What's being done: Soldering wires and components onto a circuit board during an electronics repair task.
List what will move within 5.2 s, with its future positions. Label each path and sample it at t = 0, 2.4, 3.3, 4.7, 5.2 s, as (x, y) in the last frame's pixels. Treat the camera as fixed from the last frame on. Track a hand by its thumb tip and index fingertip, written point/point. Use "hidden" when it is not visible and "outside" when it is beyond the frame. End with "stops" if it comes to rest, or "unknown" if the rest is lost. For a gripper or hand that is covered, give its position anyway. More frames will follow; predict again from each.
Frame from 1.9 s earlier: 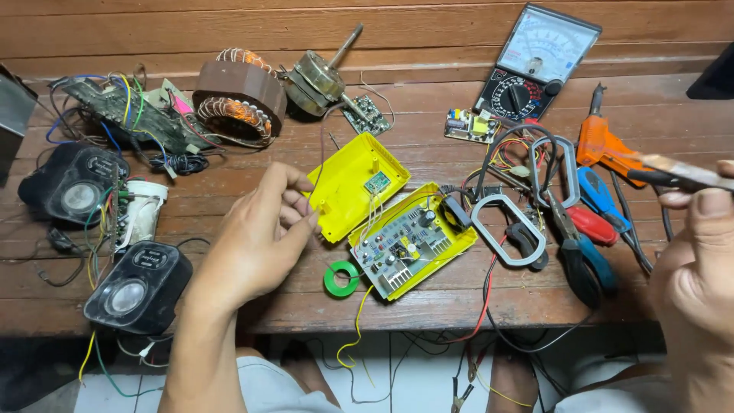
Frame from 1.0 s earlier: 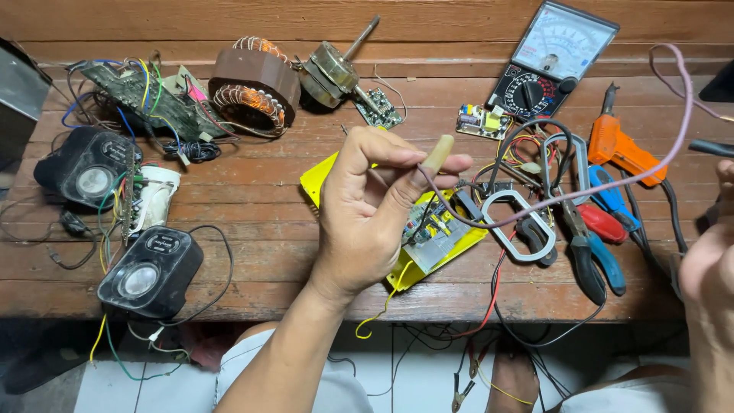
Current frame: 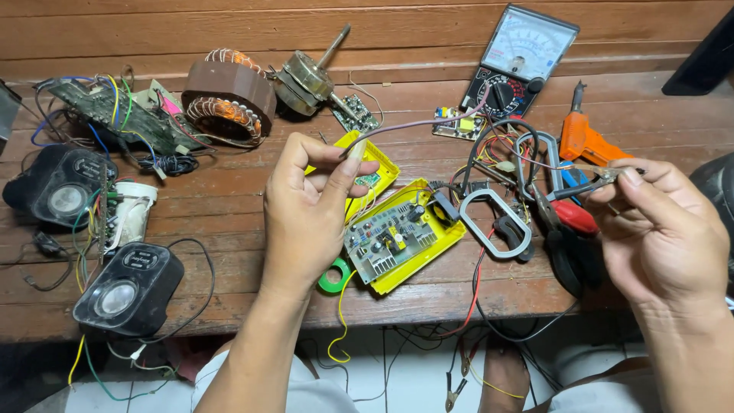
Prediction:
purple wire with alligator clip: (476, 112) (423, 118) (418, 100) (519, 102) (478, 61)
blue-green circuit board: (392, 239) (392, 239) (392, 239) (413, 247) (417, 215)
left hand: (355, 157)/(341, 163) (349, 200)/(334, 175) (338, 222)/(332, 177) (399, 165)/(388, 160) (380, 171)/(377, 157)
right hand: (623, 176)/(624, 166) (684, 175)/(666, 169) (591, 208)/(590, 196) (409, 273)/(436, 246) (442, 224)/(454, 210)

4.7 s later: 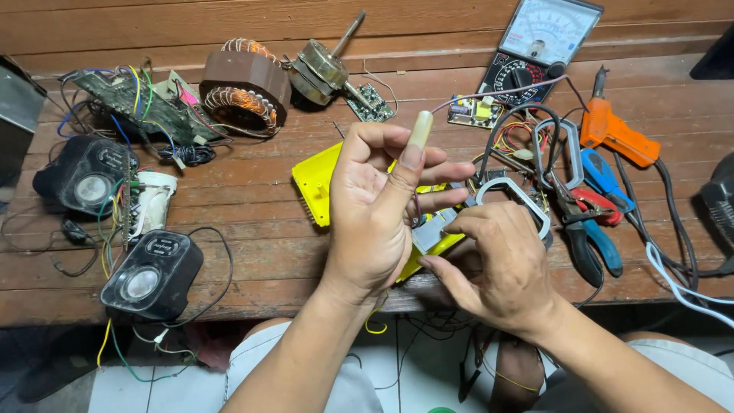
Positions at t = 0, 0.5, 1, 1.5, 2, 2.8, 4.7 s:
purple wire with alligator clip: (539, 84) (496, 42) (501, 38) stops
blue-green circuit board: (431, 229) (437, 198) (438, 197) (446, 184) (444, 193) (437, 207) (437, 207)
left hand: (418, 147)/(406, 143) (399, 153)/(395, 139) (395, 238)/(404, 222) (301, 212)/(299, 179) (378, 209)/(389, 148) (440, 201)/(430, 152) unknown
right hand: (425, 258)/(453, 230) (460, 208)/(471, 195) (470, 197)/(479, 189) (489, 174)/(493, 173) (501, 191)/(505, 169) (546, 237)/(549, 218) (562, 250)/(561, 237)

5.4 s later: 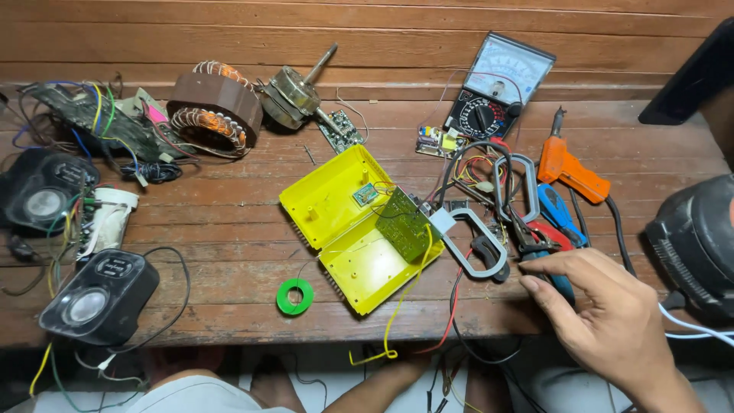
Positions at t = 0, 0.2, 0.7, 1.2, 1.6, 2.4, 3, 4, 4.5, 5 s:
blue-green circuit board: (406, 226) (406, 226) (406, 226) (406, 226) (406, 226) (417, 221) (425, 209) (433, 235) (419, 234) (414, 231)
small dark rubber clip sleeve: hidden hidden hidden hidden (472, 299) (442, 267) stops
right hand: (528, 279)/(527, 269) (531, 291)/(533, 277) (539, 290)/(531, 268) (504, 283)/(494, 275) (477, 275)/(470, 270) (472, 242)/(480, 215) (469, 214)/(466, 194) (465, 263)/(465, 237) (537, 227)/(538, 208) (565, 182)/(578, 153)

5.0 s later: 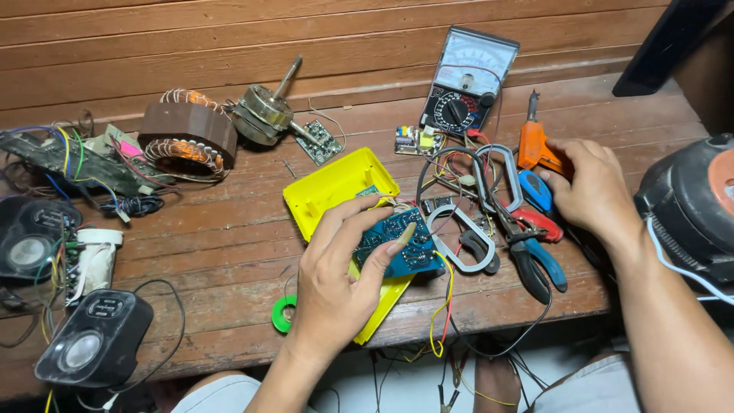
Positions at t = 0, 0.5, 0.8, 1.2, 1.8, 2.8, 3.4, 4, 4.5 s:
purple wire with alligator clip: (445, 65) (445, 65) (445, 65) (445, 65) (405, 92) (400, 98) stops
orange soldering gun: (537, 149) (566, 129) (639, 171) (623, 295) (595, 289) (571, 268) (563, 273) (558, 275) (559, 278)
left hand: (392, 242)/(388, 212) (410, 244)/(410, 215) (416, 221)/(425, 207) (446, 224)/(451, 215) (440, 207)/(438, 203) stops
right hand: (543, 173)/(552, 144) (572, 157)/(582, 117) (620, 218)/(631, 154) (628, 320)/(579, 254) (553, 290)/(551, 283) (533, 270)/(539, 268) (527, 275)/(534, 268) stops

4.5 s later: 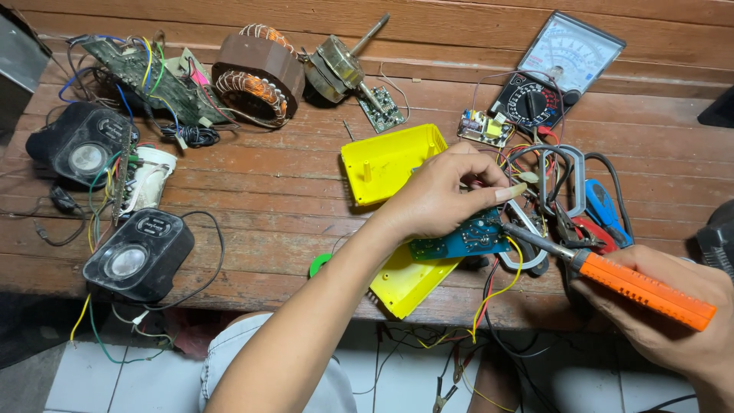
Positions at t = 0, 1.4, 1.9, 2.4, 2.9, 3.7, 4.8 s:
purple wire with alligator clip: (502, 72) (468, 95) (472, 94) (465, 97) (471, 98) (466, 93) (467, 115)
blue-green circuit board: (462, 235) (481, 225) stops
orange soldering gun: (640, 289) (733, 188) (647, 180) (626, 180) (645, 185) stops
small dark rubber clip sleeve: (475, 264) (475, 264) (475, 264) (475, 264) (475, 264) (571, 237) (584, 249)
left hand: (510, 193)/(504, 196) (468, 174)/(458, 182) (391, 180)/(399, 173) (404, 176)/(413, 171) (408, 174)/(430, 160) (497, 224)/(499, 196) (512, 244)/(508, 209)
right hand: (584, 284)/(592, 282) (686, 201)/(721, 199) (639, 208)/(664, 171) (621, 211)/(639, 166) (513, 270)/(512, 252) (571, 252)/(579, 236) (579, 264)/(596, 250)

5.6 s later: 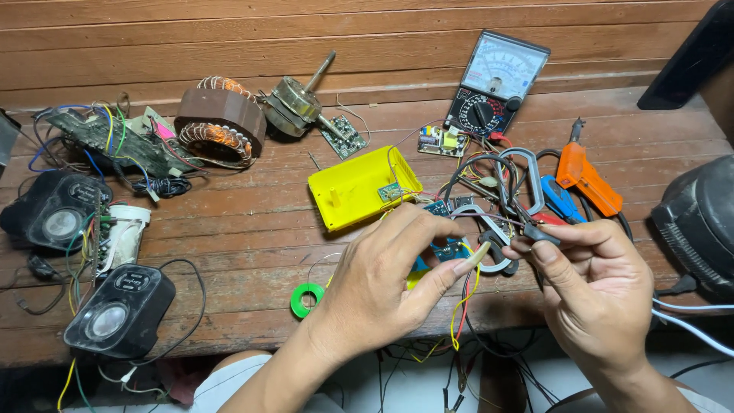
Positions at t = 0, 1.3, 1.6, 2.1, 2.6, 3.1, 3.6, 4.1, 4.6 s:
purple wire with alligator clip: (390, 149) (434, 195) (491, 267) (484, 228) (537, 82) (516, 86) (508, 101) (399, 139) (403, 128)
blue-green circuit board: (438, 235) (438, 235) (438, 235) (438, 235) (433, 233) (436, 234) (440, 242) (450, 251) (440, 247)
small dark rubber clip sleeve: (540, 235) (489, 290) (462, 223) (433, 152) (395, 157) stops
left hand: (463, 264)/(460, 242) (488, 293)/(485, 284) (465, 252)/(466, 248) (428, 167)/(442, 145) (444, 247)/(425, 217) (435, 240)/(429, 237) (444, 226)/(447, 220) (468, 229)/(455, 232) (451, 217)/(431, 224)
right hand: (541, 251)/(550, 236) (505, 313)/(510, 297) (603, 299)/(601, 273) (571, 347)/(552, 302) (501, 214)/(506, 204) (484, 210)/(489, 196) (475, 208)/(500, 181) (458, 224)/(465, 202) (590, 179)/(603, 147)

